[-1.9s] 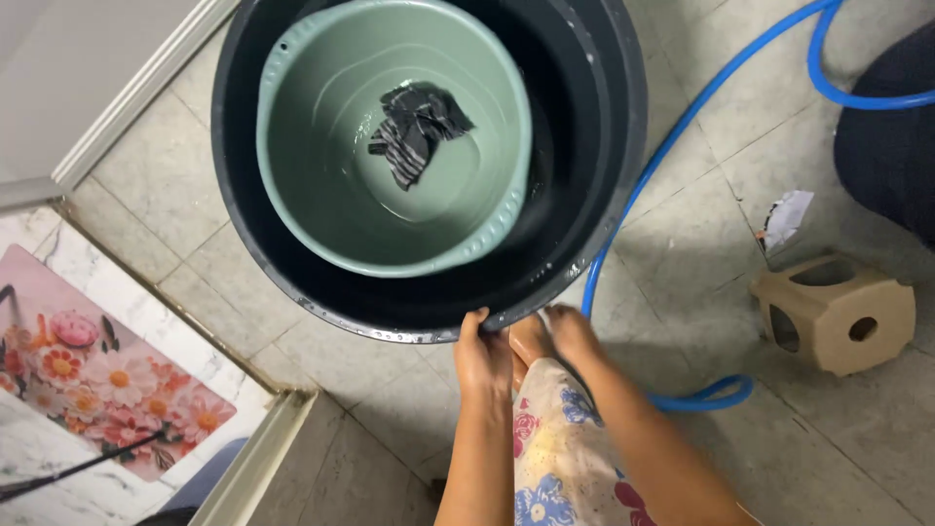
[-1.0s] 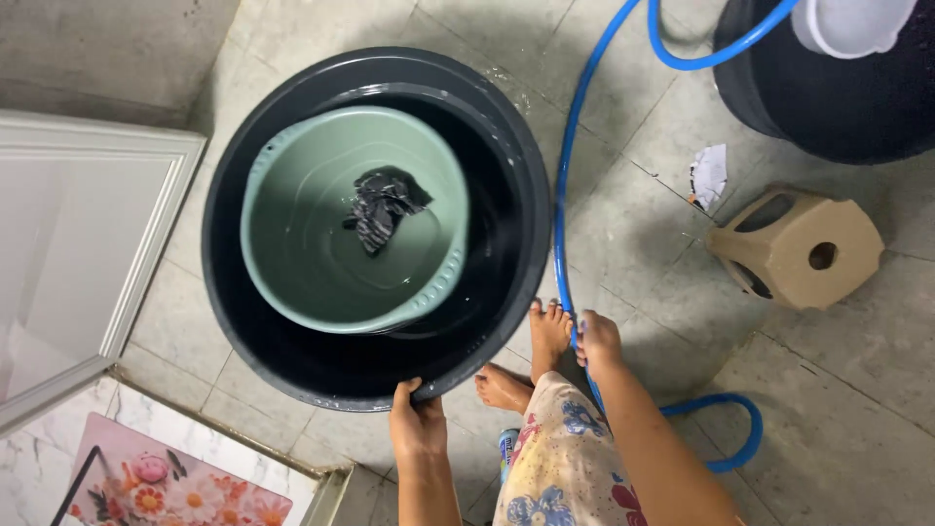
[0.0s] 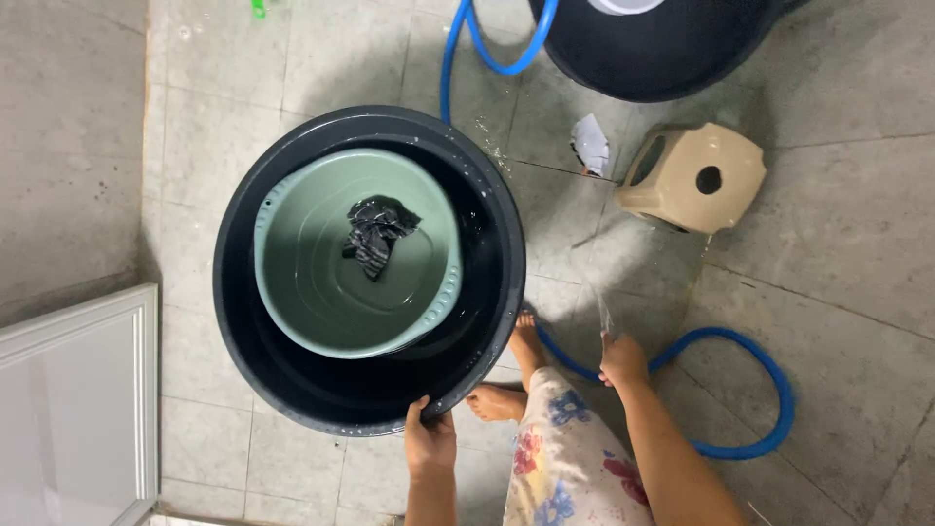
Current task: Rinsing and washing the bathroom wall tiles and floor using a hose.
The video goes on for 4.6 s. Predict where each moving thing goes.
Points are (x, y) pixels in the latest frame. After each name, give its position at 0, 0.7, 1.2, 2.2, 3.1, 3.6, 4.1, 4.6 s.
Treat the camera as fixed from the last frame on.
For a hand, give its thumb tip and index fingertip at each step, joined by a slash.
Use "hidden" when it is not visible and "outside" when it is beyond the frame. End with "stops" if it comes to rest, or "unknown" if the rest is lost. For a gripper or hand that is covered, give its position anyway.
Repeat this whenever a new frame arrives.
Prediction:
large black plastic tub: (368, 270) (375, 259) (413, 235) stops
dark striped cloth: (378, 232) (384, 223) (393, 214) stops
blue water hose: (614, 373) (657, 230) (614, 171) (385, 59) stops
white and orange wrapper: (589, 145) (589, 145) (589, 145) (569, 104) (623, 187) (443, 140) (148, 509) outside
left hand: (425, 398)/(422, 387) (437, 389)/(432, 380) (521, 395)/(528, 378) (572, 227)/(561, 218) (597, 172)/(607, 166) (318, 238)/(333, 204) outside outside
right hand: (604, 331)/(609, 349) (610, 228)/(636, 221) (582, 198)/(596, 188) (554, 134)/(572, 94) (624, 158)/(620, 164) (419, 114)/(411, 115) (110, 517)/(116, 519) outside

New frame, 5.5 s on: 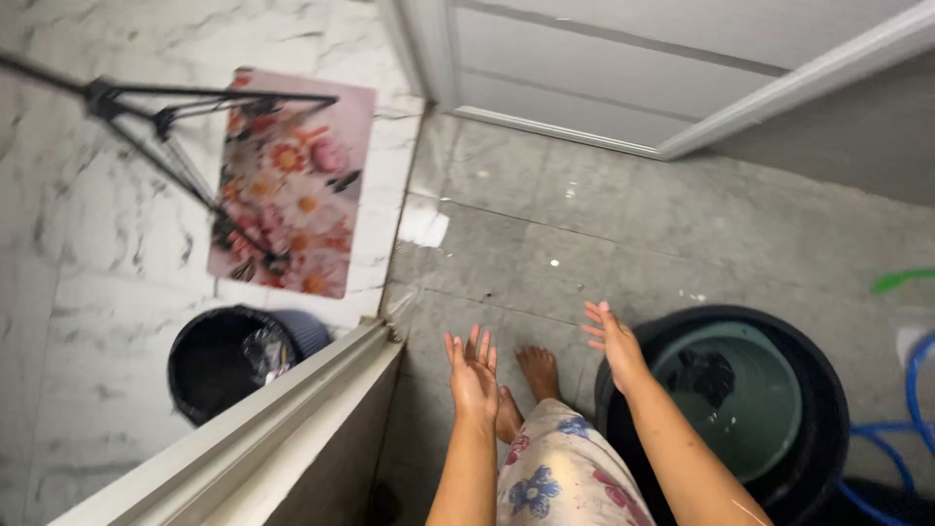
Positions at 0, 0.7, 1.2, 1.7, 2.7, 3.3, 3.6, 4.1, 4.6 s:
blue water hose: (884, 431) (884, 431) (884, 431) outside outside outside outside outside outside
left hand: (454, 343)/(446, 333) (746, 497)/(718, 458) outside outside outside outside outside outside outside
right hand: (607, 304)/(587, 304) outside outside outside outside outside outside outside outside

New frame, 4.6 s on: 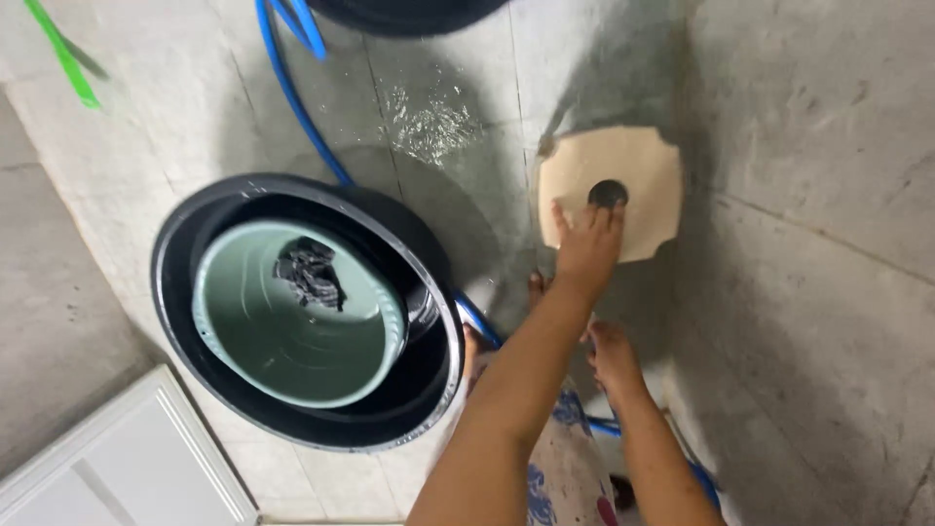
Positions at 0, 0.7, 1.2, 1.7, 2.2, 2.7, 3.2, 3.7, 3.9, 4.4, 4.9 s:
green plastic basin: (298, 313) (298, 313) (298, 313) (316, 290) (258, 300) (224, 308) (182, 331) (152, 357) (163, 359) (160, 367) (221, 338)
dark striped cloth: (310, 272) (310, 272) (310, 272) (310, 272) (243, 288) (216, 296) (181, 328) (158, 345) (165, 348) (156, 353) (211, 320)
blue water hose: (603, 365) (556, 355) (498, 345) (426, 345) (353, 338) (355, 354) (280, 406) (252, 411) (199, 439) (238, 373) (234, 378)
beige plastic stool: (608, 194) (565, 219) (585, 203) stops
left hand: (603, 242)/(616, 202) (513, 302)/(505, 261) (333, 400)/(309, 386) (374, 390)/(359, 360) (327, 335)/(319, 326) (300, 345)/(275, 327) (224, 373)/(196, 352) (180, 401)/(150, 384) (182, 410)/(162, 389) (184, 411)/(148, 372) (257, 358)/(218, 334)
right hand: (595, 324)/(587, 342) (535, 330)/(546, 340) (486, 314)/(492, 289) (407, 331)/(428, 289) (342, 332)/(350, 292) (347, 353)/(361, 328) (277, 401)/(302, 399) (250, 412)/(281, 395) (199, 439)/(232, 415) (240, 371)/(258, 336) (245, 377)/(267, 369)

